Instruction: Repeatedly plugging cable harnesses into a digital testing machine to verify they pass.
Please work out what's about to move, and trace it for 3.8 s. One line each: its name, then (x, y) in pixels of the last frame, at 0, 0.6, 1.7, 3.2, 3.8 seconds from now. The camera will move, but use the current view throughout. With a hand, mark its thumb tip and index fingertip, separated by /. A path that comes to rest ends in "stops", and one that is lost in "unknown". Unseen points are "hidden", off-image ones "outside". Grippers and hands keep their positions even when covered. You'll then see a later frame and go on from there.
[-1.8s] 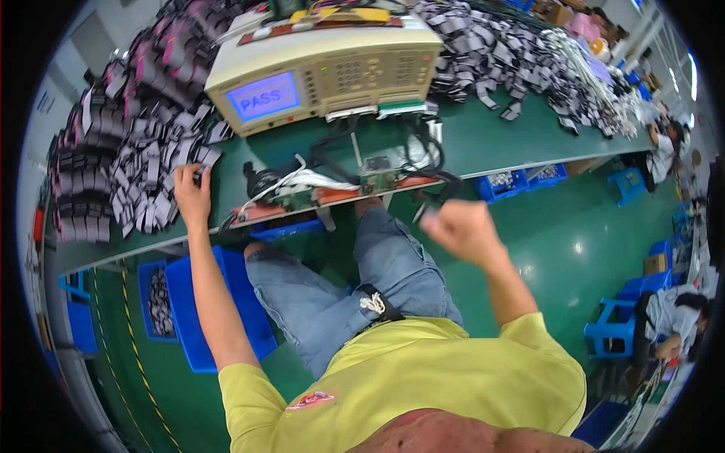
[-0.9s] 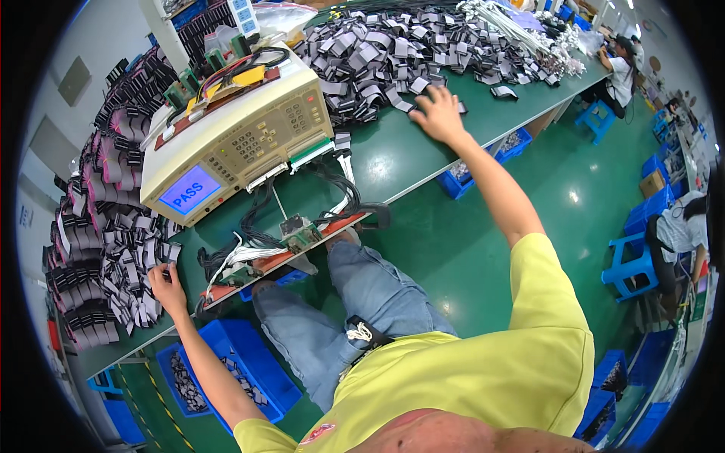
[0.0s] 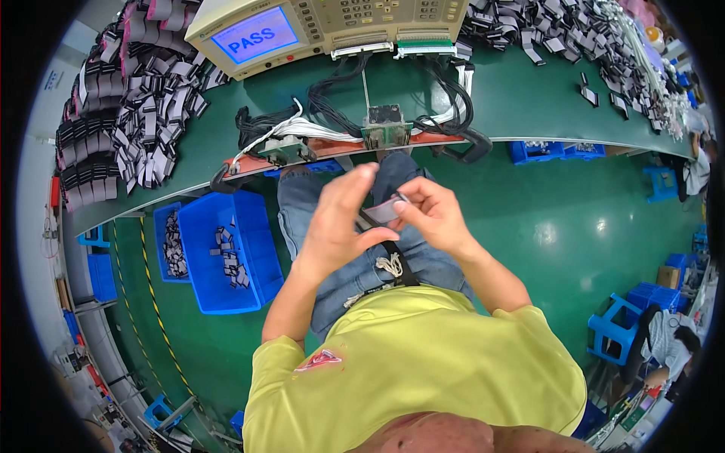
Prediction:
grey ribbon cable with black connectors: (384, 211) (386, 215) (377, 156) (371, 165) (369, 150)
left hand: (391, 236)/(370, 171) (375, 226)/(369, 205) (355, 169)/(342, 151) (374, 174)/(365, 156) (370, 160)/(361, 146)
right hand: (396, 207)/(396, 200) (412, 203)/(407, 200) (407, 155)/(419, 144) (373, 172)/(381, 166) (375, 154)/(382, 153)

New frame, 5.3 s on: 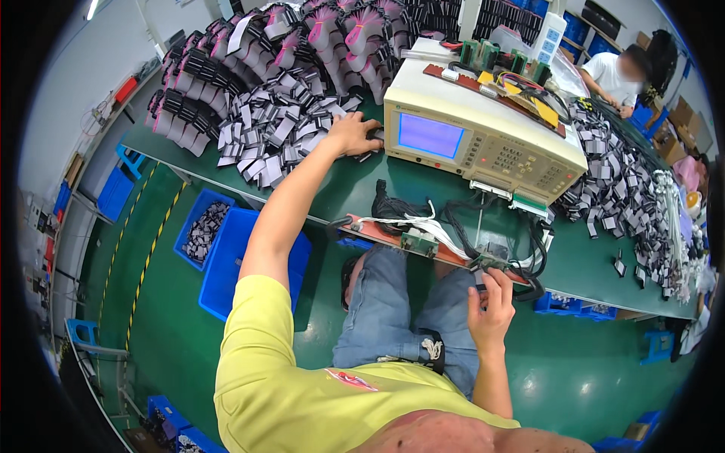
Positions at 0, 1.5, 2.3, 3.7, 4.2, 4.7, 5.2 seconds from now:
grey ribbon cable with black connectors: (480, 277) (480, 277) (479, 277) (468, 267) (582, 270) hidden hidden
grey ribbon cable with black connectors: hidden hidden hidden hidden (281, 176) (291, 189) (451, 313)
left hand: (378, 144)/(375, 124) (298, 178)/(272, 163) (323, 200)/(288, 176) (316, 199)/(315, 192) (276, 179)/(277, 174) (260, 209)/(267, 201) (425, 316)/(429, 306)
right hand: (475, 289)/(484, 276) (473, 290)/(483, 273) (473, 292)/(483, 274) (461, 278)/(473, 279) (580, 273)/(583, 282) (536, 293)/(546, 282) (473, 312)/(470, 295)

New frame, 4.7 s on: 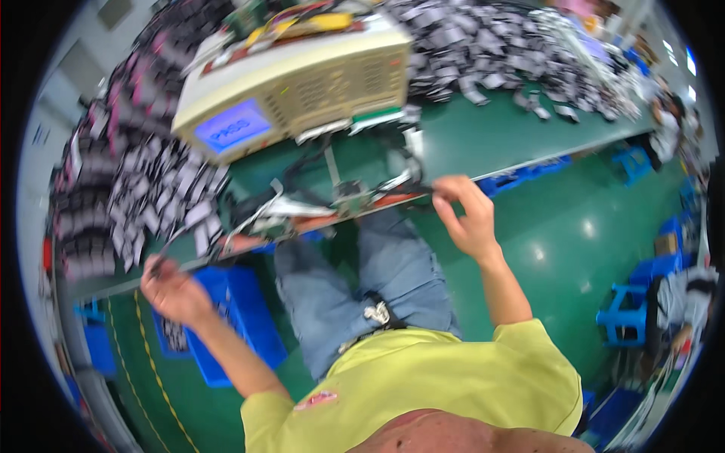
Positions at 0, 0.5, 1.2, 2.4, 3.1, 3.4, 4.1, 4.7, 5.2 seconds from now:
grey ribbon cable with black connectors: (165, 251) (350, 274) (341, 271) (370, 274) (348, 223) stops
left hand: (155, 284)/(156, 275) (323, 292)/(322, 280) (353, 282)/(336, 257) (359, 285)/(347, 278) (332, 234)/(318, 220) stops
right hand: (438, 200)/(441, 183) (375, 259)/(363, 243) (369, 285)/(366, 267) (391, 277)/(391, 262) (375, 219)/(385, 208) stops

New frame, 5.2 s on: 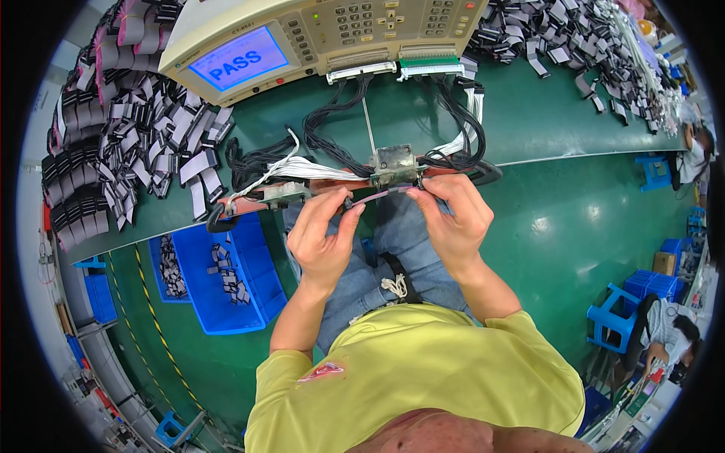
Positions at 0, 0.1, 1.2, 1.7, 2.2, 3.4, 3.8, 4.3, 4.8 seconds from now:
grey ribbon cable with black connectors: (379, 195) (379, 195) (378, 188) (379, 206) (376, 183) (395, 193) stops
grey ribbon cable with black connectors: (198, 200) (198, 200) (198, 200) (198, 200) (198, 200) (198, 200) (203, 188) (190, 188) (179, 173)
left hand: (359, 205)/(343, 189) (358, 205)/(343, 189) (356, 202)/(342, 186) (370, 211)/(362, 196) (378, 188)/(368, 182) (206, 197)/(189, 197) (208, 185)/(201, 199) (191, 196)/(184, 203) (192, 160)/(187, 159)
right hand: (413, 189)/(429, 183) (414, 190)/(429, 183) (411, 179)/(428, 173) (380, 220)/(390, 197) (381, 187)/(393, 186) (417, 207)/(426, 199) (424, 205)/(430, 202) (431, 205)/(436, 204) (409, 206)/(413, 194)

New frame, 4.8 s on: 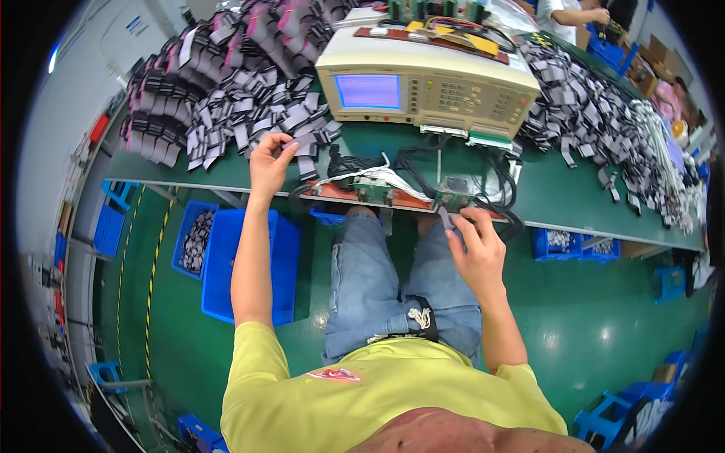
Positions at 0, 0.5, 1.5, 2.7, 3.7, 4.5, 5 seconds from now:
grey ribbon cable with black connectors: (446, 217) (446, 212) (607, 168) hidden hidden hidden hidden
grey ribbon cable with black connectors: (281, 147) (294, 149) (294, 147) (426, 266) (439, 212) (438, 209) (433, 220)
left hand: (294, 144)/(289, 142) (309, 146)/(304, 143) (296, 144)/(294, 143) (413, 273)/(410, 259) (417, 220)/(413, 201) (416, 218)/(414, 201) (426, 222)/(423, 209)
right hand: (454, 231)/(460, 219) (441, 223)/(453, 227) (599, 172)/(612, 162) (436, 274)/(439, 257) (459, 218)/(470, 214) (459, 213)/(471, 210) (424, 231)/(438, 219)

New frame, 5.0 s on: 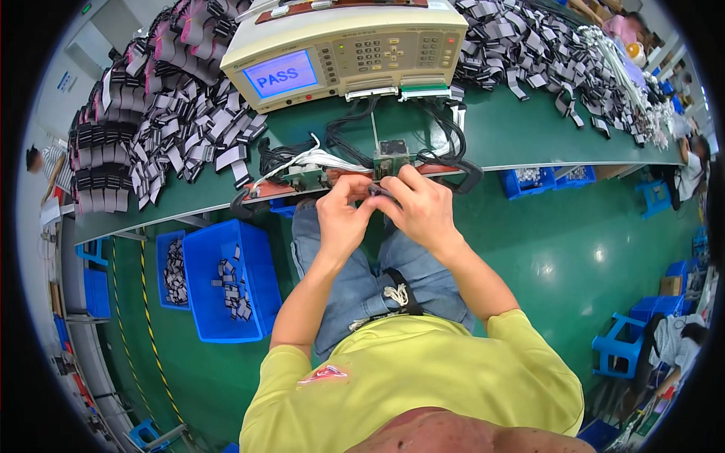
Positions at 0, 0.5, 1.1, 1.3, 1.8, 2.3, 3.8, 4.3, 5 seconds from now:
grey ribbon cable with black connectors: (379, 191) (378, 183) (378, 180) (380, 178) (393, 185) (392, 183) (562, 72) hidden hidden
grey ribbon cable with black connectors: (230, 157) (230, 157) (230, 157) (230, 157) (233, 157) (228, 165) (213, 173) (193, 173) (393, 231)
left hand: (376, 194)/(369, 182) (377, 192)/(371, 180) (375, 185)/(369, 178) (378, 186)/(370, 177) (228, 161)/(222, 151) (232, 169)/(224, 160) (223, 166)/(220, 169) (194, 184)/(194, 186) (373, 243)/(371, 219)
right hand: (373, 205)/(385, 189) (381, 187)/(387, 182) (381, 181)/(390, 179) (384, 178)/(397, 175) (395, 190)/(402, 178) (392, 188)/(399, 183) (555, 75)/(563, 72) (483, 175)/(486, 168) (409, 241)/(410, 216)

